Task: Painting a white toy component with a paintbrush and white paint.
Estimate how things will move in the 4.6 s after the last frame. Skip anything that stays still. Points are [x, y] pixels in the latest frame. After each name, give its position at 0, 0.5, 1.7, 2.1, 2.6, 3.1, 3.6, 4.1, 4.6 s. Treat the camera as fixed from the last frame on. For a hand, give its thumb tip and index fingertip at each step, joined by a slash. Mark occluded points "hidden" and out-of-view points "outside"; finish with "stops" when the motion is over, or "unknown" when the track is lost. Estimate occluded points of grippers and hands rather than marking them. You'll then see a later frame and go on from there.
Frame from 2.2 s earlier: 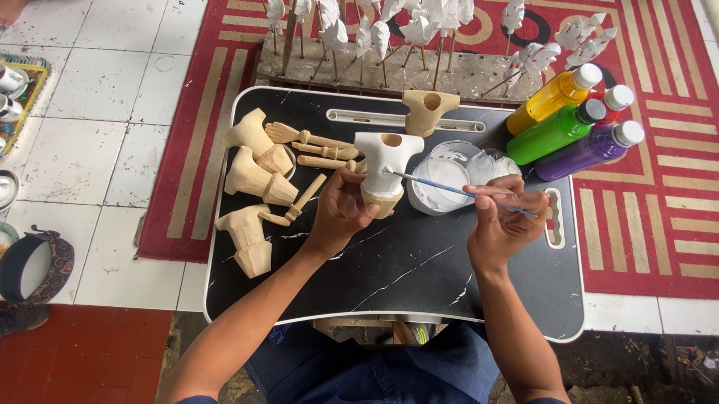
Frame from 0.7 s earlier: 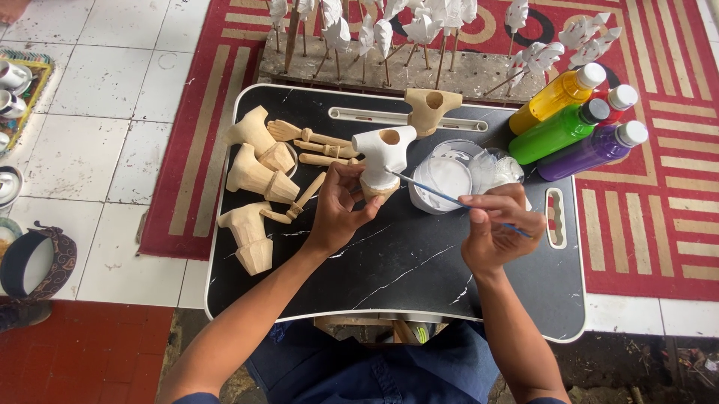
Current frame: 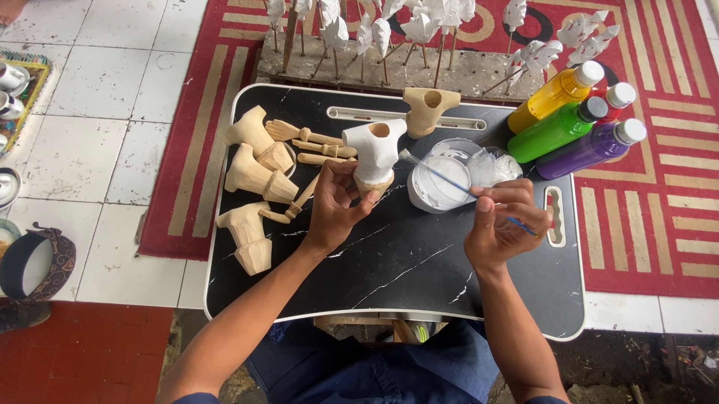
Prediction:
blue paintbrush: [470, 193] [468, 191] [460, 198] [464, 195] [464, 194] [460, 198] [442, 206] [440, 210] [448, 202]
right hand: [481, 194]/[495, 210] [481, 192]/[493, 208] [475, 201]/[493, 213] [482, 198]/[497, 208] [479, 197]/[495, 208] [477, 199]/[494, 209] [447, 210]/[465, 217] [444, 217]/[462, 225] [457, 211]/[473, 218]

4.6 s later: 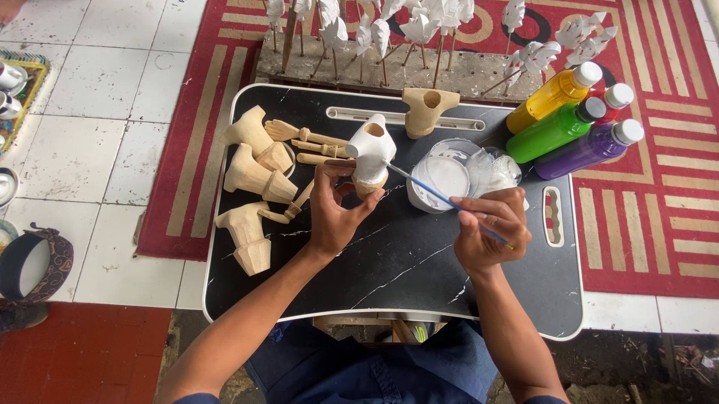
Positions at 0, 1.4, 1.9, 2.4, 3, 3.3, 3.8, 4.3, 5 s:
blue paintbrush: [447, 202] [452, 201] [431, 211] [434, 211] [433, 214] [443, 209] [453, 202] [452, 201] [445, 209]
right hand: [456, 211]/[472, 218] [463, 204]/[479, 215] [435, 216]/[454, 225] [437, 218]/[455, 228] [436, 218]/[451, 228] [447, 206]/[458, 222] [460, 202]/[469, 208] [459, 208]/[462, 205] [450, 224]/[444, 209]

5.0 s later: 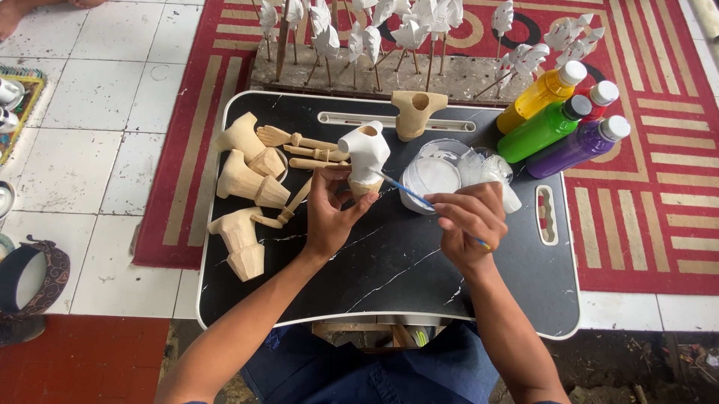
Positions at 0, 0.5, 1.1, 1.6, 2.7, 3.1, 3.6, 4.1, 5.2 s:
blue paintbrush: [434, 209] [427, 206] [431, 195] [430, 193] [448, 191] [437, 197] [433, 202] [424, 207] [439, 206]
right hand: [438, 223]/[433, 209] [431, 216]/[430, 204] [435, 199]/[441, 198] [432, 197]/[439, 202] [457, 193]/[462, 196] [444, 201]/[453, 201] [432, 206]/[444, 206] [421, 214]/[435, 216] [444, 217]/[454, 217]

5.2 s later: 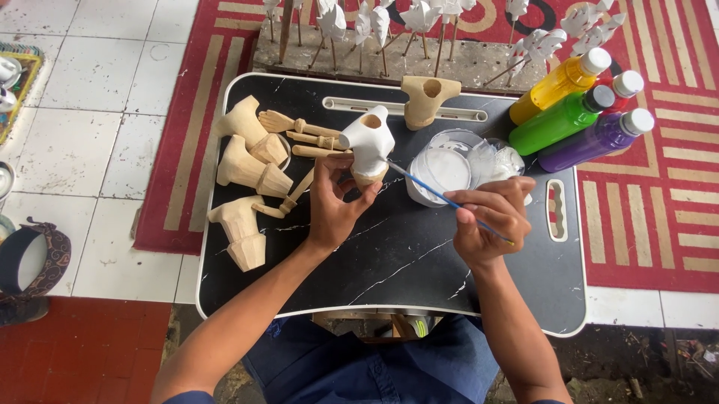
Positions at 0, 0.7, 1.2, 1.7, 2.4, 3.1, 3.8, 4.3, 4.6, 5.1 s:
blue paintbrush: [449, 201] [466, 179] [468, 179] [465, 184] [445, 191] [444, 191] [440, 204] [448, 199] [446, 189] [453, 184]
right hand: [454, 213]/[464, 212] [483, 182]/[489, 193] [485, 181]/[491, 193] [481, 190]/[486, 198] [452, 198]/[459, 204] [453, 198]/[460, 200] [442, 210]/[453, 210] [453, 203]/[466, 209] [449, 193]/[460, 201] [460, 188]/[468, 196]

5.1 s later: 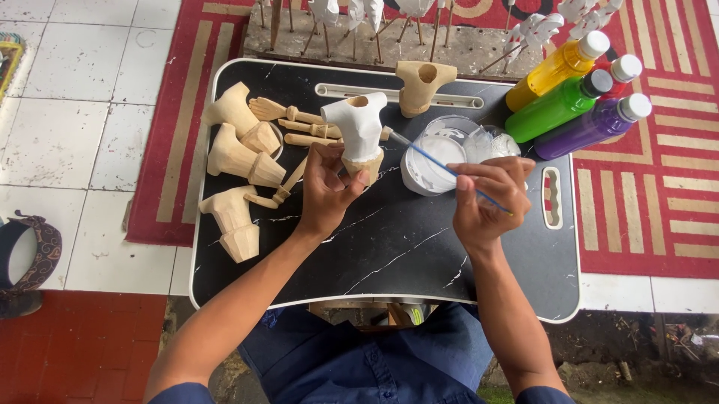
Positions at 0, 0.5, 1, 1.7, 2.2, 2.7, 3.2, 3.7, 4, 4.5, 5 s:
white-painted wooden puppet torso: [358, 131] [360, 133] [373, 142] [375, 143] [366, 138] [363, 131] [355, 127] [349, 128] [343, 128] [343, 128] [351, 129]
blue paintbrush: [449, 172] [450, 176] [453, 182] [474, 179] [450, 168] [454, 169] [468, 168] [460, 180] [442, 182] [429, 186] [423, 186]
left hand: [369, 174]/[341, 157] [371, 177]/[346, 157] [367, 181]/[356, 160] [360, 175]/[362, 158] [343, 169]/[355, 154] [356, 169]/[352, 149] [374, 169]/[339, 136] [376, 170]/[351, 134] [371, 169]/[348, 136] [369, 176]/[353, 145] [371, 175]/[356, 139]
right hand: [456, 176]/[464, 183] [458, 178]/[466, 186] [471, 181]/[474, 191] [499, 183]/[502, 188] [460, 171]/[472, 178] [468, 173]/[479, 180] [487, 171]/[496, 174] [478, 191]/[473, 182] [465, 199]/[446, 189] [429, 201]/[432, 196] [424, 199]/[423, 189]

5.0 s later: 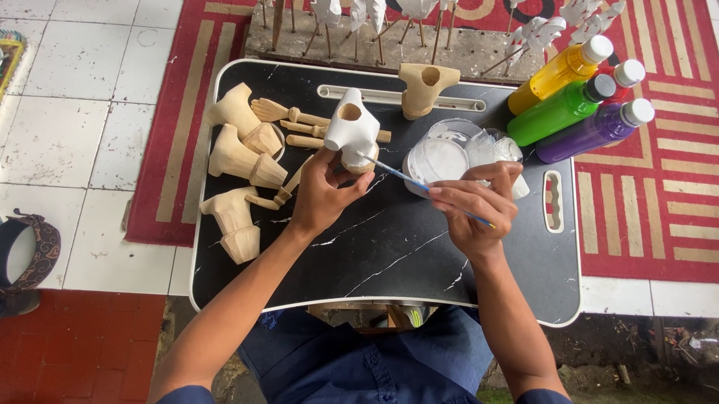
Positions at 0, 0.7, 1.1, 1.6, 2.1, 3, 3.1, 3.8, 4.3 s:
blue paintbrush: [427, 190] [436, 192] [447, 182] [438, 188] [433, 199] [455, 178] [450, 190] [437, 193] [453, 185]
left hand: [373, 177]/[359, 141] [383, 175]/[358, 140] [382, 176]/[351, 145] [385, 179]/[353, 148] [383, 178]/[351, 149] [383, 180]/[349, 152] [383, 180]/[352, 152] [382, 177]/[357, 153] [382, 181]/[364, 155]
right hand: [428, 202]/[426, 192] [437, 206]/[436, 194] [449, 190]/[448, 182] [441, 195]/[445, 189] [431, 207]/[442, 204] [458, 187]/[466, 188] [459, 202]/[464, 197] [442, 201]/[448, 196] [469, 192]/[466, 189]

